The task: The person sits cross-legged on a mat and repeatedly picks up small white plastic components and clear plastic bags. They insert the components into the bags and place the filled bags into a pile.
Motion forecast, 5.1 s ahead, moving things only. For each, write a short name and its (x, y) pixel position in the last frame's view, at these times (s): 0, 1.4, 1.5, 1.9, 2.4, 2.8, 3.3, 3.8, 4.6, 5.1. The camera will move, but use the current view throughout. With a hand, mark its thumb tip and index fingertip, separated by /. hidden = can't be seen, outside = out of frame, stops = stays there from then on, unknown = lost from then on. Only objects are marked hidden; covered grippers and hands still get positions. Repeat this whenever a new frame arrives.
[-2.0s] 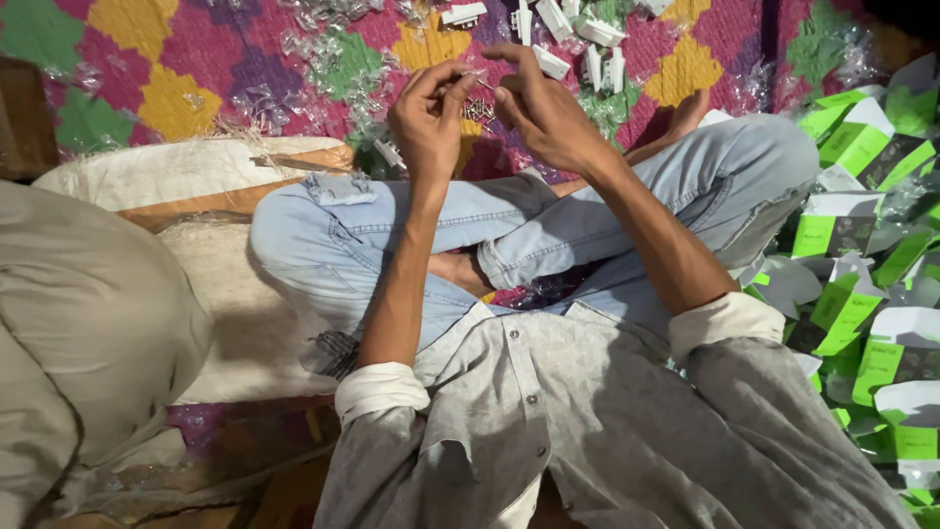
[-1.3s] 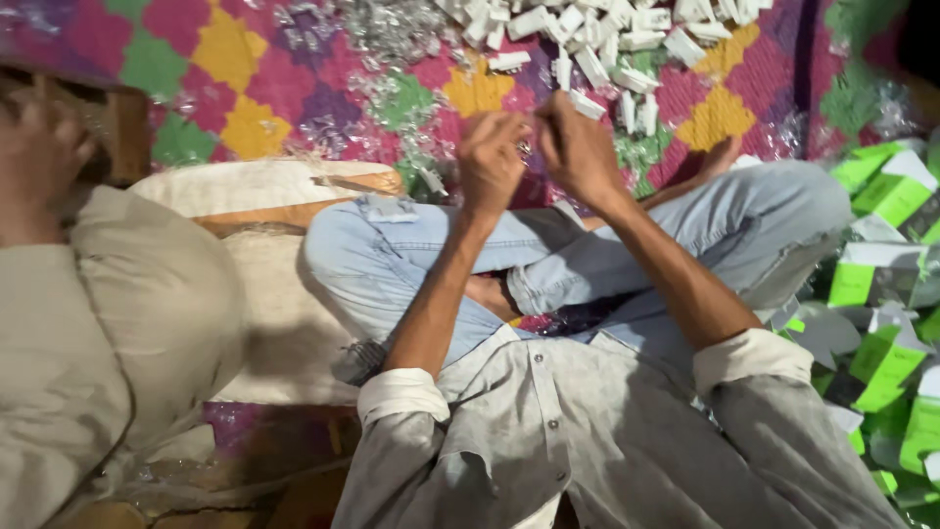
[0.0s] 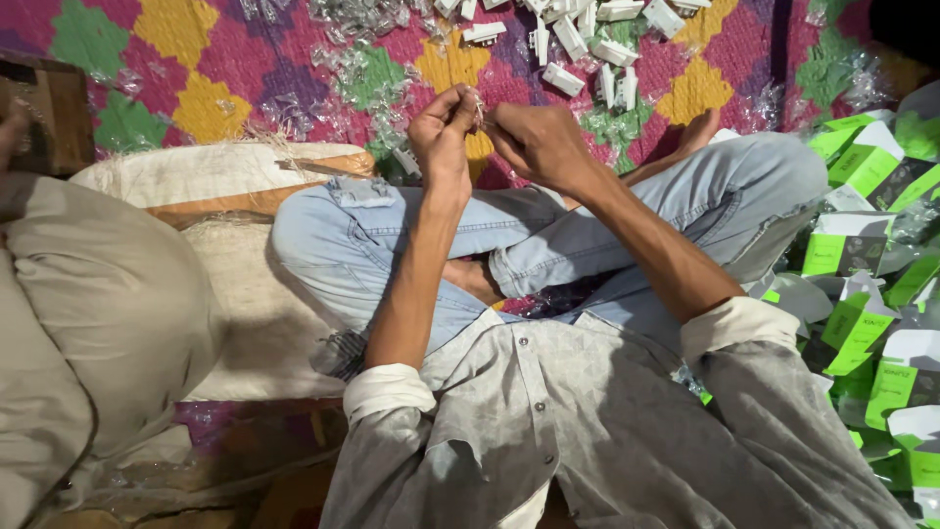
small yellow-handled screwdriver: (493, 123) (552, 108) (551, 101) hidden hidden hidden hidden hidden hidden hidden
small clear plastic piece: (476, 103) (503, 96) (509, 91) (552, 34) (566, 8) hidden hidden hidden hidden hidden
left hand: (471, 95)/(470, 86) (501, 98)/(500, 92) (506, 95)/(505, 87) (551, 38)/(549, 37) (570, 30)/(556, 25) (617, 38)/(596, 25) (634, 26)/(615, 8) (625, 25)/(619, 25) (591, 33)/(577, 25) (558, 29)/(542, 12)
right hand: (491, 134)/(499, 129) (514, 104)/(514, 93) (518, 101)/(518, 93) (560, 47)/(562, 35) (575, 27)/(574, 21) (625, 28)/(624, 12) outside/(668, 3) (659, 1)/(648, 11) (593, 31)/(595, 30) (616, 17)/(623, 26)

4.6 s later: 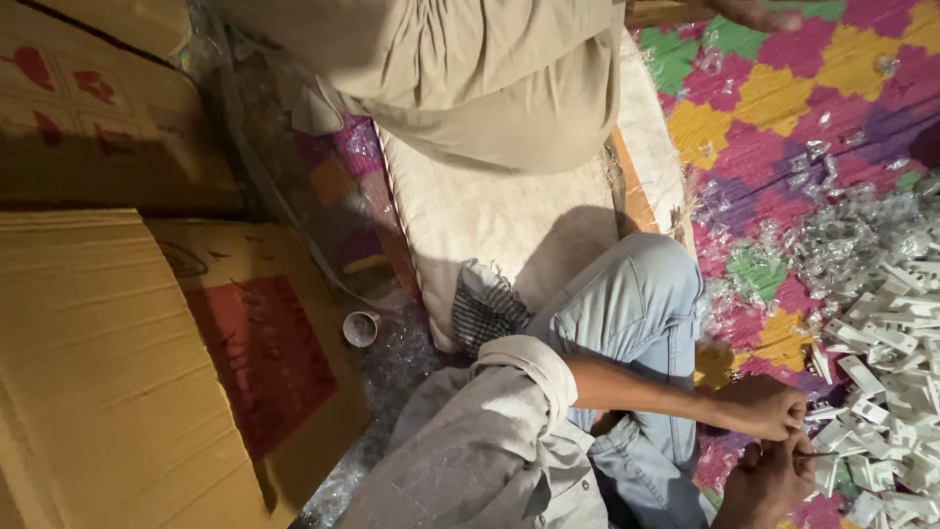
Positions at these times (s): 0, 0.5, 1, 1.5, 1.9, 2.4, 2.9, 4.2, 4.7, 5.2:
small clear plastic piece: hidden hidden hidden hidden (819, 429) hidden hidden (805, 426) (800, 427) (794, 416)
left hand: (809, 440)/(808, 424) (806, 413)/(815, 395) (806, 385)/(802, 371) (798, 394)/(801, 382) (827, 423)/(820, 409) (876, 458)/(867, 444) (852, 460)/(832, 453) (828, 432)/(819, 425) (807, 430)/(808, 427) (797, 414)/(806, 408)
right hand: (793, 430)/(793, 431) (806, 444)/(800, 451) (750, 405)/(757, 405) (740, 405)/(751, 406) (751, 421)/(768, 417) (779, 452)/(818, 452) (851, 482)/(828, 473) (799, 436)/(783, 442) (795, 443)/(789, 447) (781, 429)/(786, 428)

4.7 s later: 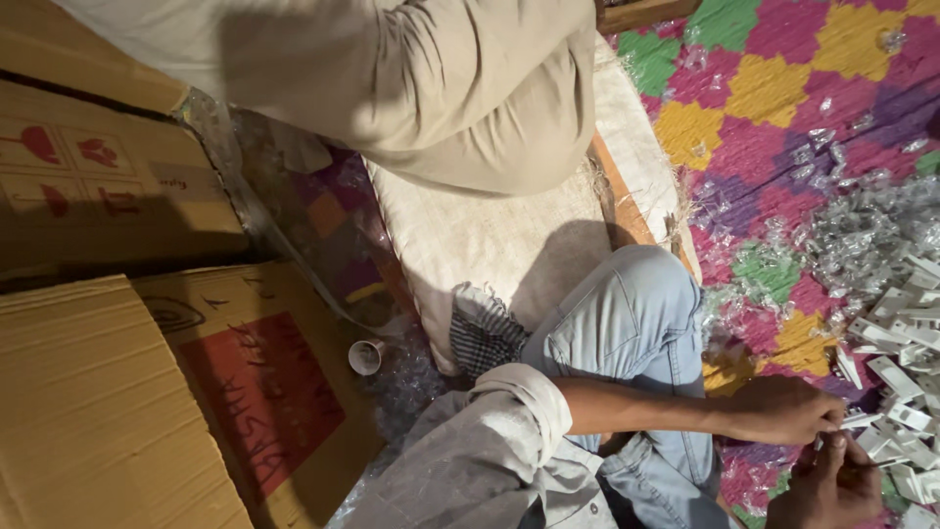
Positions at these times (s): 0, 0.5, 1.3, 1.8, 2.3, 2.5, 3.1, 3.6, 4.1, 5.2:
small yellow-handled screwdriver: hidden hidden hidden (763, 382) (762, 312) (762, 285) (878, 339) hidden hidden hidden
small clear plastic piece: hidden hidden hidden hidden hidden hidden (839, 288) (877, 347) (833, 433) (766, 411)
left hand: (845, 433)/(846, 429) (832, 415)/(843, 408) (804, 416)/(800, 398) (741, 237)/(739, 235) (735, 229)/(729, 231) (739, 234)/(733, 236) (820, 292)/(828, 283) (866, 343)/(859, 336) (834, 428)/(835, 424) (764, 400)/(779, 403)
right hand: (834, 446)/(828, 450) (816, 432)/(822, 430) (804, 458)/(822, 445) (756, 376)/(761, 370) (737, 268)/(758, 261) (748, 272)/(766, 272) (831, 306)/(836, 300) (880, 366)/(883, 361) (831, 448)/(831, 439) (766, 427)/(769, 423)

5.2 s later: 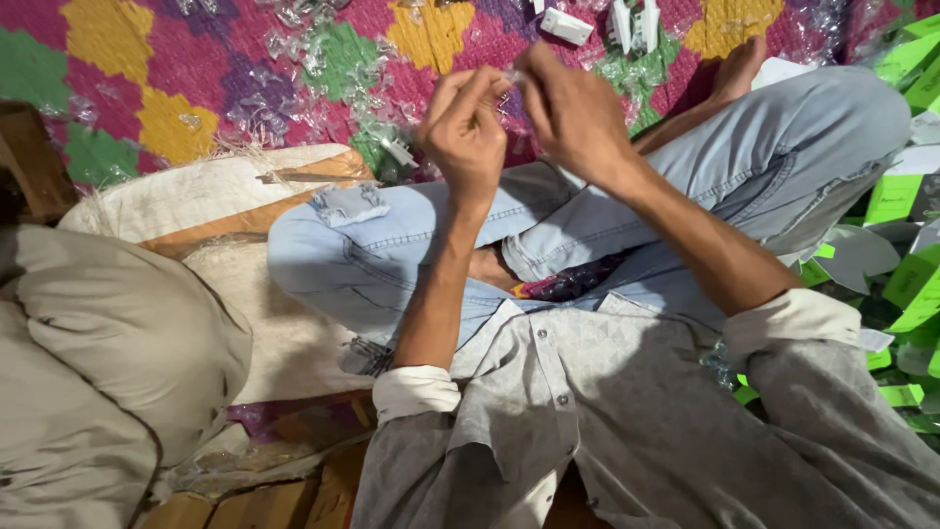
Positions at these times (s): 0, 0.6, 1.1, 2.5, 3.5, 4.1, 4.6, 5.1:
small yellow-handled screwdriver: hidden (577, 42) hidden (593, 7) (548, 50) (554, 24) (561, 33) (549, 46)
small clear plastic piece: (510, 76) (506, 65) (510, 69) (553, 2) (512, 42) (507, 52) (511, 59) (503, 56)
left hand: (494, 79)/(495, 67) (494, 72)/(501, 66) (504, 71)/(513, 70) (556, 12)/(546, 15) (507, 43)/(497, 41) (504, 49)/(504, 50) (507, 48)/(501, 49) (496, 52)/(508, 54)
right hand: (533, 76)/(532, 67) (544, 43)/(555, 46) (526, 64)/(532, 51) (554, 17)/(557, 17) (522, 38)/(511, 49) (523, 42)/(526, 45) (521, 58)/(521, 56) (515, 59)/(518, 65)

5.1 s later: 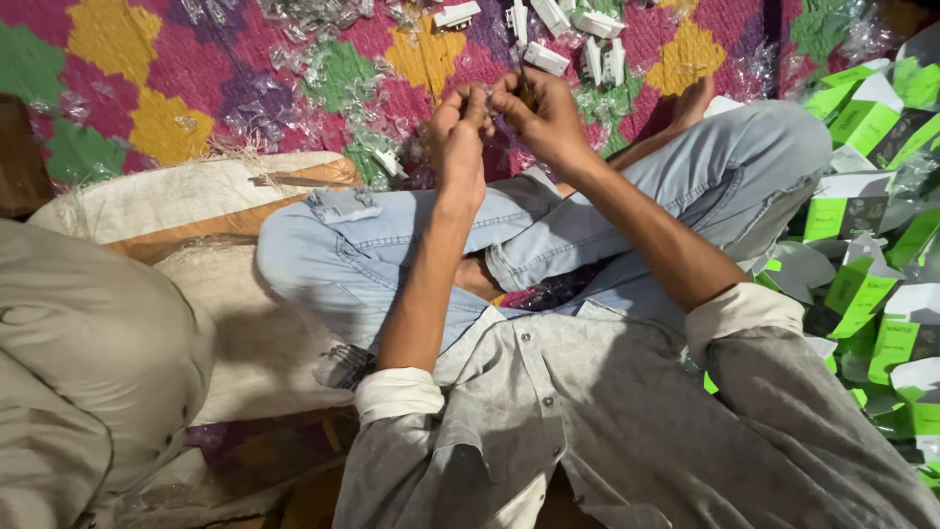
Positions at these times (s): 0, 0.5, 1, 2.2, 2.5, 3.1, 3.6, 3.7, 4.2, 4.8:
small yellow-handled screwdriver: (524, 85) (503, 94) (508, 87) hidden hidden hidden hidden hidden hidden hidden
small clear plastic piece: (483, 93) (375, 69) hidden hidden hidden hidden hidden hidden hidden hidden
left hand: (477, 90)/(487, 92) (365, 71)/(372, 68) (440, 71)/(440, 65) (370, 103)/(334, 71) (393, 66)/(351, 44) (439, 74)/(423, 69) (438, 80)/(422, 78) (440, 80)/(425, 79) (417, 76)/(403, 76) (298, 38)/outside
right hand: (494, 95)/(497, 100) (499, 99)/(498, 94) (498, 89)/(493, 85) (561, 108)/(572, 90) (548, 103)/(556, 91) (493, 79)/(501, 73) (481, 89)/(491, 76) (482, 89)/(490, 76) (507, 70)/(517, 58) (515, 80)/(519, 73)

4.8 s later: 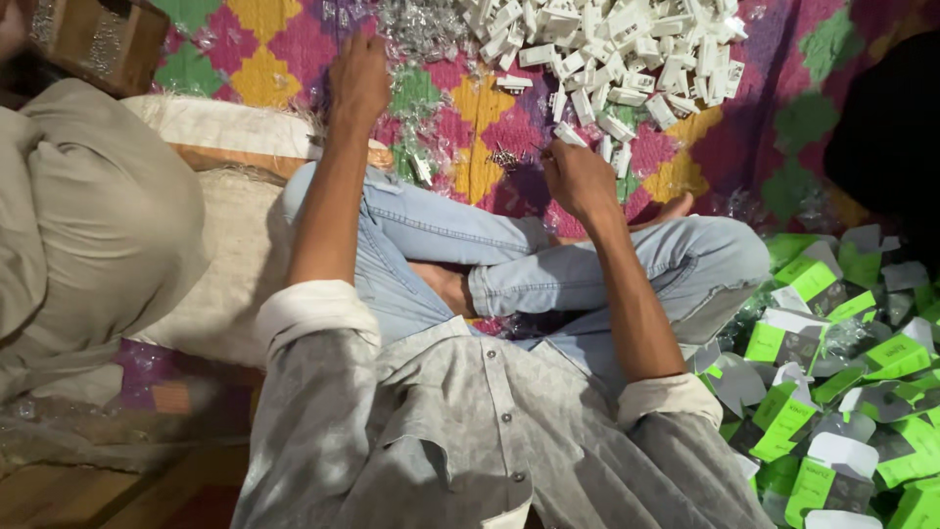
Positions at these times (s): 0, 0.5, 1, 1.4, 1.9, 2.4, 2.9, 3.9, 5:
small yellow-handled screwdriver: hidden hidden hidden hidden (557, 133) (569, 150) (563, 152) (565, 152) (539, 143)
small clear plastic piece: hidden hidden hidden hidden (472, 78) (532, 147) (527, 158) (529, 146) (510, 138)
left hand: (392, 75)/(385, 42) (397, 70)/(396, 55) (392, 74)/(396, 50) (398, 77)/(407, 52) (481, 94)/(477, 89) (531, 149)/(535, 143) (525, 153)/(522, 156) (525, 155)/(525, 145) (511, 145)/(513, 138)
right hand: (545, 159)/(550, 157) (544, 161)/(551, 160) (539, 162)/(545, 158) (541, 157)/(547, 154) (543, 136)/(547, 133) (542, 149)/(540, 145) (533, 160)/(535, 157) (540, 150)/(541, 152) (544, 143)/(534, 136)

